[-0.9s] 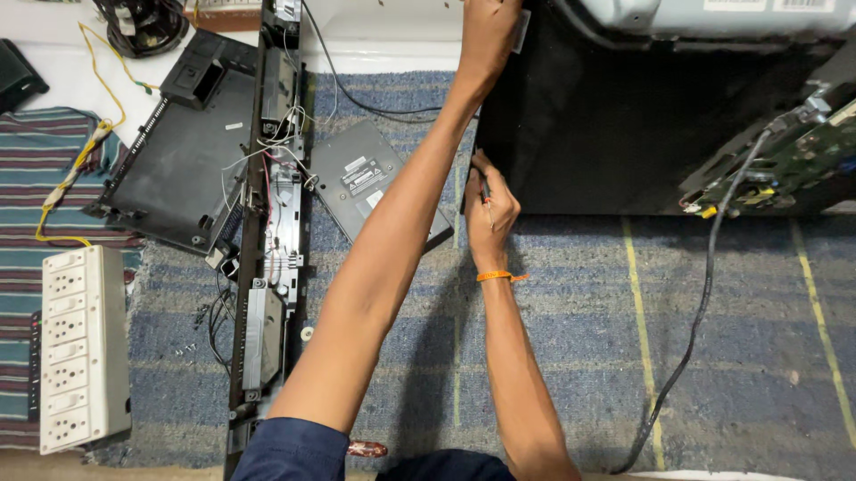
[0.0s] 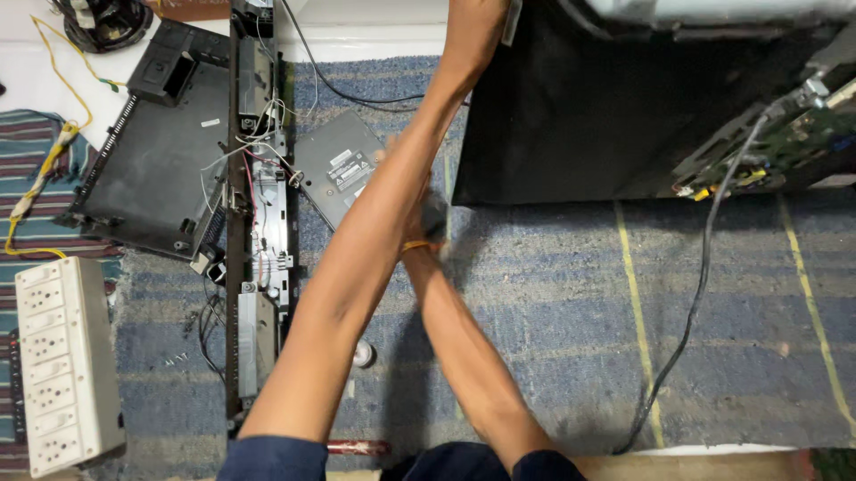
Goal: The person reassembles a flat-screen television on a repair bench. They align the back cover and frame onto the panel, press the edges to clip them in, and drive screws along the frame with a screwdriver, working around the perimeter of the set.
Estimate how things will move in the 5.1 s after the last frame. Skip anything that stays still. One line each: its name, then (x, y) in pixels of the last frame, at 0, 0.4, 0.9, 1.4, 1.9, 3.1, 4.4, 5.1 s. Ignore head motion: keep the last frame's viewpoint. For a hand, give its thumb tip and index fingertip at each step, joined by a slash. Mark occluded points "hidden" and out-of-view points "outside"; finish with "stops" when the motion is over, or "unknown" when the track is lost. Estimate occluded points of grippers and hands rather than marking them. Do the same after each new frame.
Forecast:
black flat-screen television: (709, 73) (705, 72) (739, 61) (748, 47) (753, 53) (743, 47) (748, 53) (737, 61)
orange-handled metal pry tool: hidden hidden (580, 93) (542, 129) (543, 135) hidden (536, 154) (535, 154)
right hand: (380, 183)/(382, 160) (470, 171)/(466, 156) (539, 97)/(535, 76) (528, 125)/(507, 115) (531, 126)/(507, 120) (496, 97)/(490, 91) (529, 148)/(505, 145) (530, 147)/(500, 145)

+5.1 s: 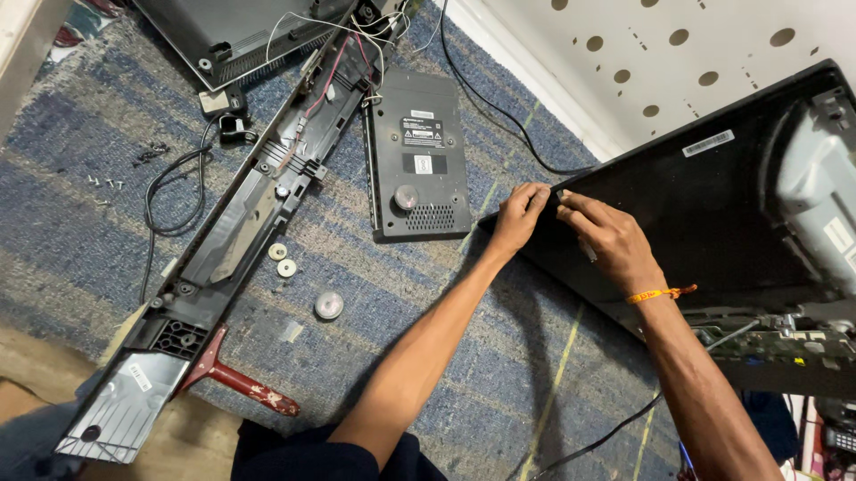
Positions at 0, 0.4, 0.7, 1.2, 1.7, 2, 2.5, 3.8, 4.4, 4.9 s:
black flat-screen television: (762, 278) (761, 271) (767, 274) (776, 276) (778, 277) (777, 281) (778, 283) (505, 262) (529, 215) (595, 222)
orange-handled metal pry tool: (582, 237) (572, 229) (565, 241) (562, 215) (584, 240) (588, 237) (588, 225) hidden hidden hidden
left hand: (551, 185)/(553, 181) (554, 182)/(555, 183) (552, 184)/(553, 184) (555, 185)/(556, 188) (554, 188)/(552, 191) (556, 185)/(551, 190) (560, 190)/(559, 192) outside (517, 153)/(532, 159) unknown
right hand: (579, 227)/(563, 211) (569, 220)/(560, 207) (564, 228)/(557, 213) (567, 216)/(558, 203) (581, 230)/(565, 217) (582, 225)/(569, 210) (580, 215)/(572, 202) (525, 177)/(542, 165) (530, 156)/(556, 155) (543, 137)/(561, 132)

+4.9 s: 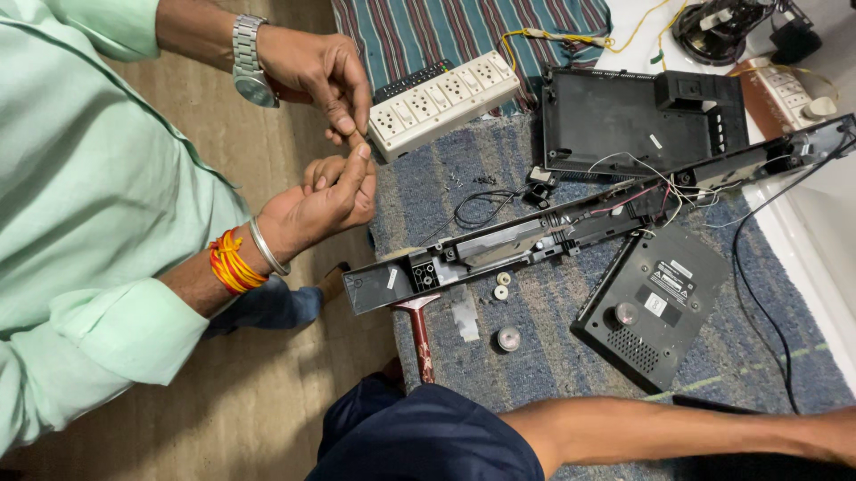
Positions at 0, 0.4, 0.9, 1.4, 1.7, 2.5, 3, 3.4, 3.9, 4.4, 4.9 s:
right hand: (839, 405)/outside outside outside outside outside outside outside outside outside outside outside

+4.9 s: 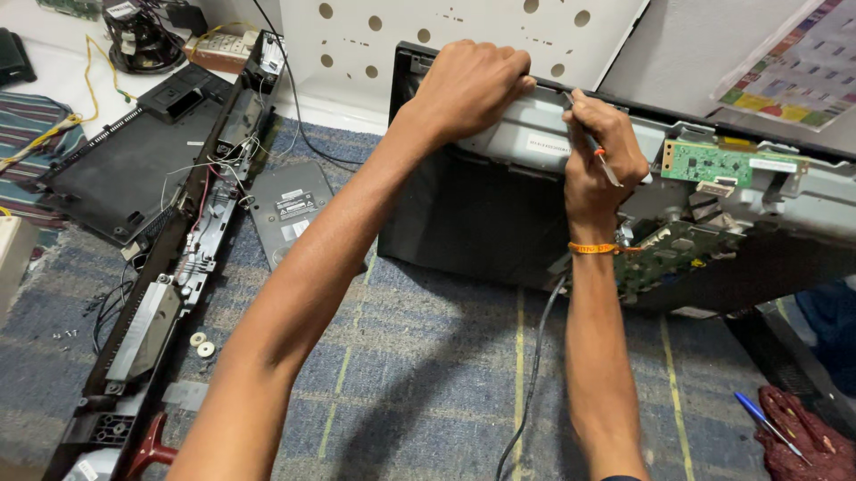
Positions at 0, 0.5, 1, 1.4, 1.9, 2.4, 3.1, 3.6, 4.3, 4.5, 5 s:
black flat-screen television: (622, 207) (626, 211) (633, 211) (605, 216) (605, 208) (623, 191) (633, 207) (629, 206) (605, 209) (604, 210) (599, 218)
orange-handled metal pry tool: (595, 147) (592, 139) (639, 104) (629, 132) (662, 124) (458, 188) (469, 180) (474, 199) (464, 212) (459, 212) (438, 183)
left hand: (533, 82)/(509, 74) (533, 81)/(509, 75) (533, 76)/(510, 76) (525, 72)/(472, 68) (413, 147)/(425, 146) (439, 170)/(447, 167) (463, 164)/(473, 172) (457, 167)/(469, 173) (440, 194)/(449, 196) (445, 194)/(454, 197) (440, 188)/(450, 197)
right hand: (566, 110)/(576, 107) (569, 105)/(578, 99) (595, 85)/(603, 82) (599, 99)/(613, 96) (613, 90)/(628, 94) (455, 178)/(432, 171) (461, 165)/(443, 167) (474, 193)/(444, 190) (465, 209)/(444, 205) (458, 206)/(436, 205) (432, 186)/(429, 178)

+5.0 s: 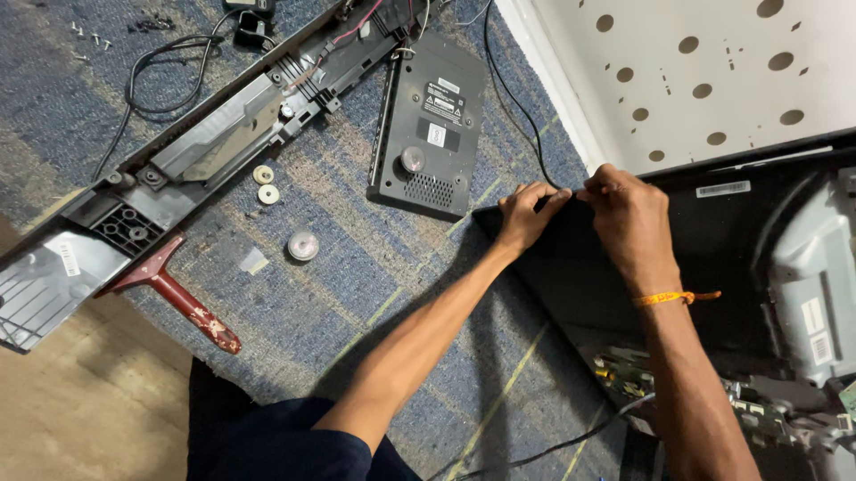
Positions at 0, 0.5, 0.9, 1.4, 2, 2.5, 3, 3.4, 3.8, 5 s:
black flat-screen television: (709, 347) (716, 347) (720, 347) (719, 340) (715, 356) (708, 357) (719, 348) (719, 342) (716, 340) (711, 323)
orange-handled metal pry tool: (597, 195) (574, 247) (560, 244) (549, 235) (566, 206) (572, 211) (535, 248) (528, 248) hidden outside
left hand: (574, 190)/(561, 197) (557, 190)/(553, 192) (550, 190)/(546, 197) (551, 188)/(549, 196) (551, 188)/(546, 197) (510, 183)/(514, 196) (511, 185)/(515, 200) (514, 185)/(516, 202) (521, 188)/(517, 208) (515, 185)/(511, 185)
right hand: (585, 192)/(594, 185) (572, 234)/(563, 221) (559, 235)/(552, 222) (552, 228)/(547, 214) (555, 204)/(556, 196) (548, 205)/(550, 196) (536, 248)/(526, 232) (533, 247)/(522, 232) (531, 231)/(521, 220) outside

